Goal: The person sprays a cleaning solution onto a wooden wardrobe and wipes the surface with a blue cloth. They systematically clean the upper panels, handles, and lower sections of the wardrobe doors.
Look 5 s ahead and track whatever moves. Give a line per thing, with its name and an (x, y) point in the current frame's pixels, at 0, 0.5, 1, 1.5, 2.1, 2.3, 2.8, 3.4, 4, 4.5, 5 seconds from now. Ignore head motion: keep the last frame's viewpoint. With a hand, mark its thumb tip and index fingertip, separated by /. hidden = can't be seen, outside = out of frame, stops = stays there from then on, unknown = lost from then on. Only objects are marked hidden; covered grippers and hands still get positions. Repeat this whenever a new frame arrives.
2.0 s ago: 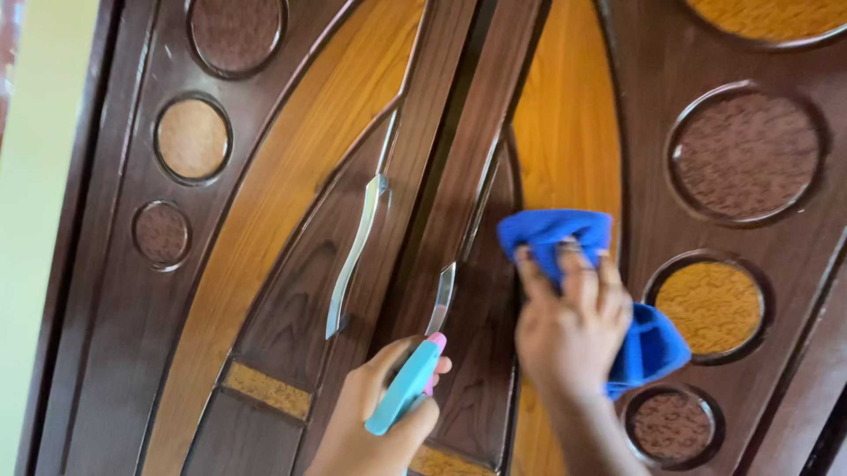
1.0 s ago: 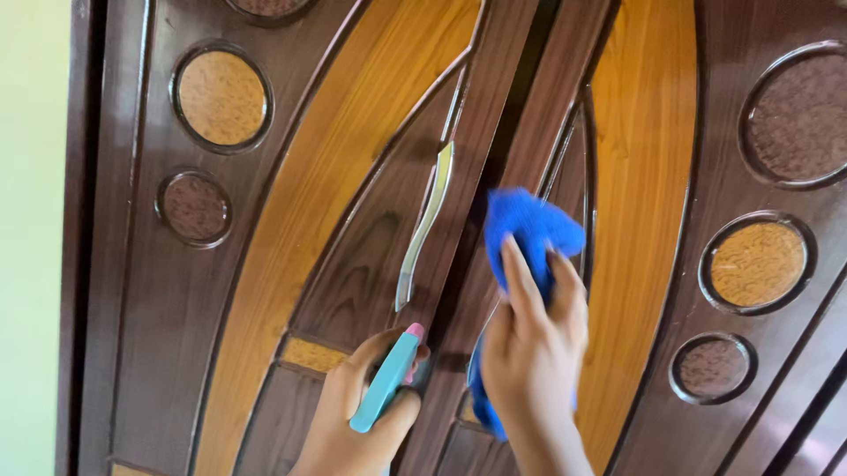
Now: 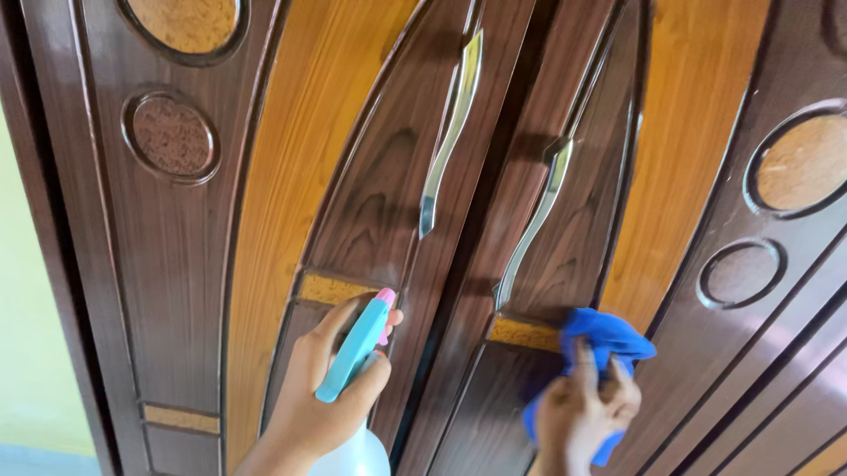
white spray bottle with teal and pink head: (344, 370) (370, 382) (449, 375) (490, 369) (540, 376) (555, 381) (578, 397) (645, 427) (744, 434) (680, 443) (666, 443)
blue cloth: (596, 357) (511, 339) (738, 374) (688, 297) (650, 316) (749, 317) (759, 233) (771, 308) outside (738, 359) (739, 351)
left hand: (376, 356)/(383, 301) (403, 370)/(413, 313) (483, 366)/(487, 308) (520, 363)/(519, 316) (570, 370)/(563, 313) (584, 382)/(579, 327) (610, 396)/(600, 340) (670, 434)/(659, 386) (771, 429)/(753, 396) (708, 432)/(687, 401) (687, 434)/(683, 398)
right hand: (570, 384)/(575, 342) (474, 368)/(480, 326) (707, 397)/(733, 359) (647, 301)/(693, 282) (624, 340)/(610, 313) (717, 335)/(715, 308) (704, 256)/(698, 223) (750, 331)/(729, 312) (813, 270)/(833, 240) (710, 377)/(716, 353) (713, 372)/(713, 350)

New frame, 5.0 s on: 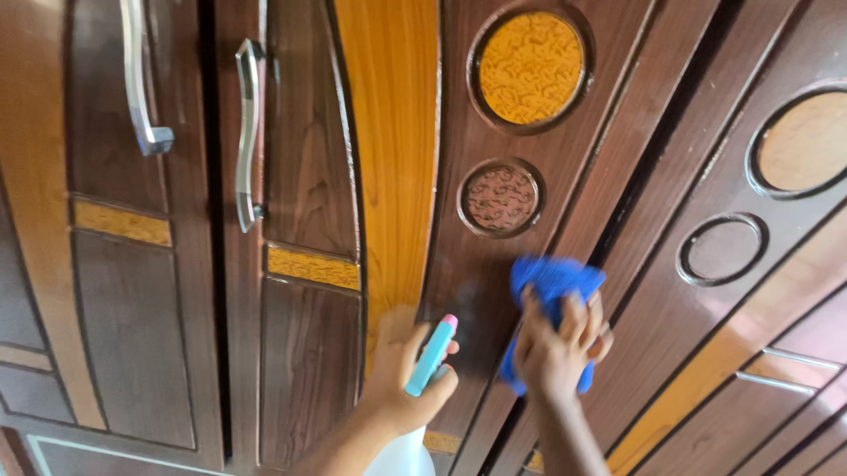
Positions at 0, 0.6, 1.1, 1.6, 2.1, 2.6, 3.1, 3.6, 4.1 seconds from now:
white spray bottle with teal and pink head: (422, 376) (411, 356) (368, 363) (346, 386) (293, 364) (258, 377) (182, 375) (127, 375) (139, 386)
blue cloth: (553, 297) (507, 256) (464, 360) (540, 283) (414, 287) (410, 362) (343, 302) (280, 323) (401, 344)
left hand: (446, 368)/(449, 332) (438, 335)/(436, 308) (397, 339)/(393, 301) (374, 368)/(376, 339) (325, 341)/(325, 313) (289, 360)/(295, 326) (222, 355)/(236, 316) (163, 358)/(186, 318) (184, 370)/(205, 330)
right hand: (530, 320)/(528, 296) (470, 283)/(465, 248) (443, 385)/(421, 362) (518, 306)/(510, 280) (382, 310)/(371, 282) (384, 382)/(373, 359) (308, 319)/(305, 292) (250, 343)/(245, 328) (378, 355)/(400, 338)

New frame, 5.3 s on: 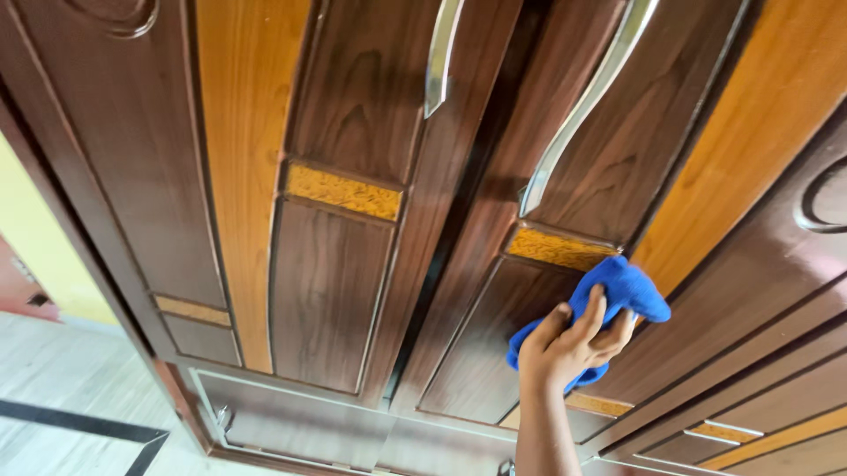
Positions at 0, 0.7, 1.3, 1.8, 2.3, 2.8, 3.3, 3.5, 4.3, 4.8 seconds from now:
white spray bottle with teal and pink head: hidden (338, 431) (396, 396) (399, 383) (413, 442) (466, 437) (484, 461) (473, 445) (433, 418) (374, 425)
blue cloth: (602, 301) (464, 341) (596, 236) (502, 286) (473, 336) (613, 282) (522, 353) (566, 334) (531, 280) (444, 360)
left hand: outside/(440, 417) (381, 443)/(425, 395) (428, 382)/(432, 341) (427, 358)/(422, 325) (441, 413)/(429, 362) (494, 413)/(484, 370) (511, 432)/(498, 379) (503, 420)/(490, 378) (465, 390)/(455, 346) (401, 400)/(396, 357)
right hand: (564, 309)/(601, 291) (450, 361)/(432, 341) (556, 264)/(567, 231) (469, 312)/(454, 288) (457, 367)/(426, 345) (583, 308)/(574, 281) (517, 387)/(484, 368) (552, 373)/(533, 347) (493, 301)/(482, 273) (425, 389)/(406, 369)

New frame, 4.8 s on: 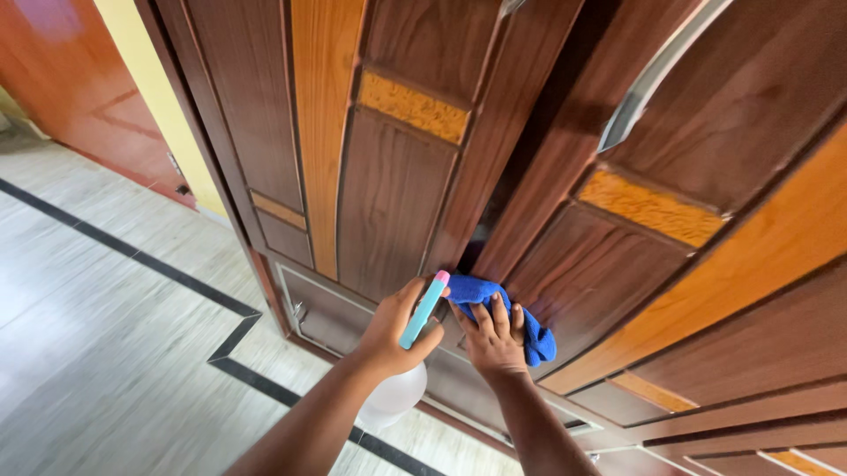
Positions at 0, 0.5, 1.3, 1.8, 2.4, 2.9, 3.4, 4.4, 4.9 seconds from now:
white spray bottle with teal and pink head: (409, 338) (399, 375) (430, 366) (420, 344) (371, 370) (380, 382) (385, 387) (477, 406) (498, 418)
blue cloth: (496, 304) (489, 367) (528, 317) (566, 214) (470, 344) (522, 399) (486, 390) (588, 438) (585, 398)
left hand: (439, 324)/(442, 284) (421, 366)/(429, 325) (462, 359)/(471, 314) (450, 334)/(451, 295) (399, 355)/(402, 314) (410, 368)/(414, 329) (415, 374)/(421, 335) (505, 393)/(510, 351) (525, 403)/(526, 358)
right hand: (471, 326)/(456, 303) (466, 388)/(445, 366) (508, 342)/(490, 319) (522, 240)/(523, 212) (455, 356)/(438, 335) (501, 413)/(502, 379) (463, 402)/(489, 366) (612, 431)/(646, 434) (580, 401)/(620, 384)

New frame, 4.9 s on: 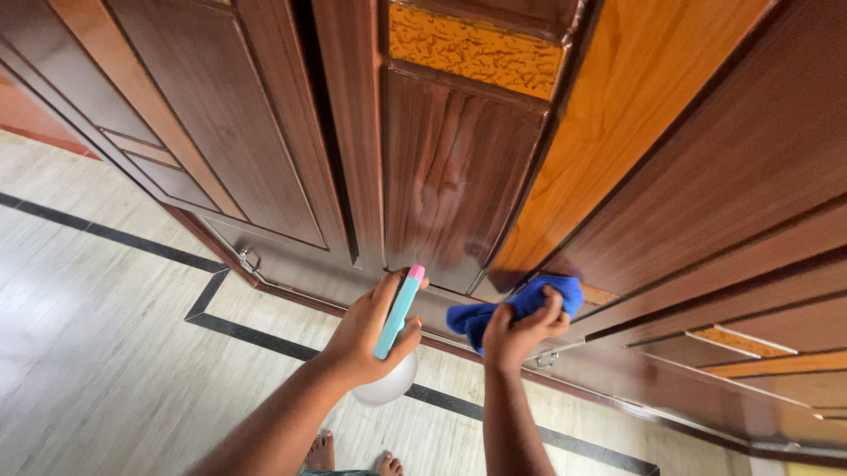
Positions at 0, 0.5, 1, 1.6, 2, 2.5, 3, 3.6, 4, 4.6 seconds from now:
white spray bottle with teal and pink head: (386, 342) (436, 375) (535, 353) (471, 340) (449, 350) (437, 357) (416, 347) (420, 315) (376, 315) (355, 309)
blue cloth: (519, 307) (538, 324) (737, 289) (616, 252) (568, 294) (621, 319) (531, 253) (677, 161) (522, 164) (500, 225)
left hand: (417, 323)/(417, 276) (462, 360)/(476, 317) (567, 345)/(582, 307) (502, 332)/(516, 284) (479, 340)/(493, 292) (468, 346)/(483, 301) (448, 332)/(457, 289) (456, 286)/(459, 249) (415, 286)/(412, 236) (392, 289)/(391, 242)
right hand: (515, 310)/(553, 287) (531, 344)/(532, 310) (694, 297)/(762, 279) (568, 257)/(562, 241) (533, 301)/(521, 286) (596, 330)/(601, 308) (508, 271)/(478, 254) (630, 178)/(636, 133) (464, 183)/(460, 147) (490, 252)/(451, 227)

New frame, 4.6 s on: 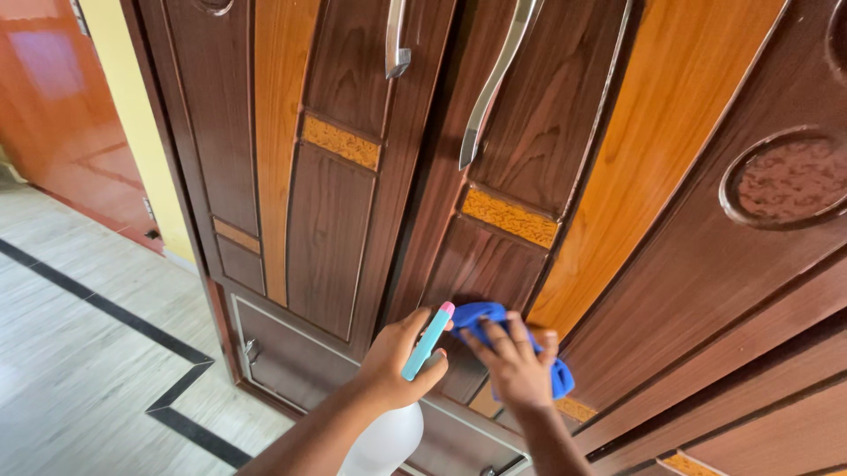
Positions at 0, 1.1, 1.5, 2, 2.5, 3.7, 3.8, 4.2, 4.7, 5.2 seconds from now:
white spray bottle with teal and pink head: (413, 368) (377, 328) (337, 344) (323, 352) (320, 344) (321, 359) (333, 362) (350, 383) (349, 377) (349, 353)
blue cloth: (510, 336) (489, 256) (457, 350) (521, 288) (473, 261) (465, 429) (489, 450) outside (584, 389) (472, 296)
left hand: (444, 355)/(446, 321) (402, 320)/(416, 290) (364, 334)/(375, 298) (354, 345)/(370, 310) (350, 339)/(366, 305) (350, 355)/(362, 322) (362, 358)/(374, 322) (379, 379)/(395, 343) (382, 374)/(400, 334) (382, 346)/(394, 317)
right hand: (499, 358)/(470, 332) (450, 261)/(458, 238) (416, 357)/(402, 338) (509, 299)/(498, 280) (439, 271)/(439, 247) (439, 437)/(431, 409) (468, 457)/(462, 425) outside/(576, 471) (601, 383)/(666, 396) (426, 300)/(439, 277)

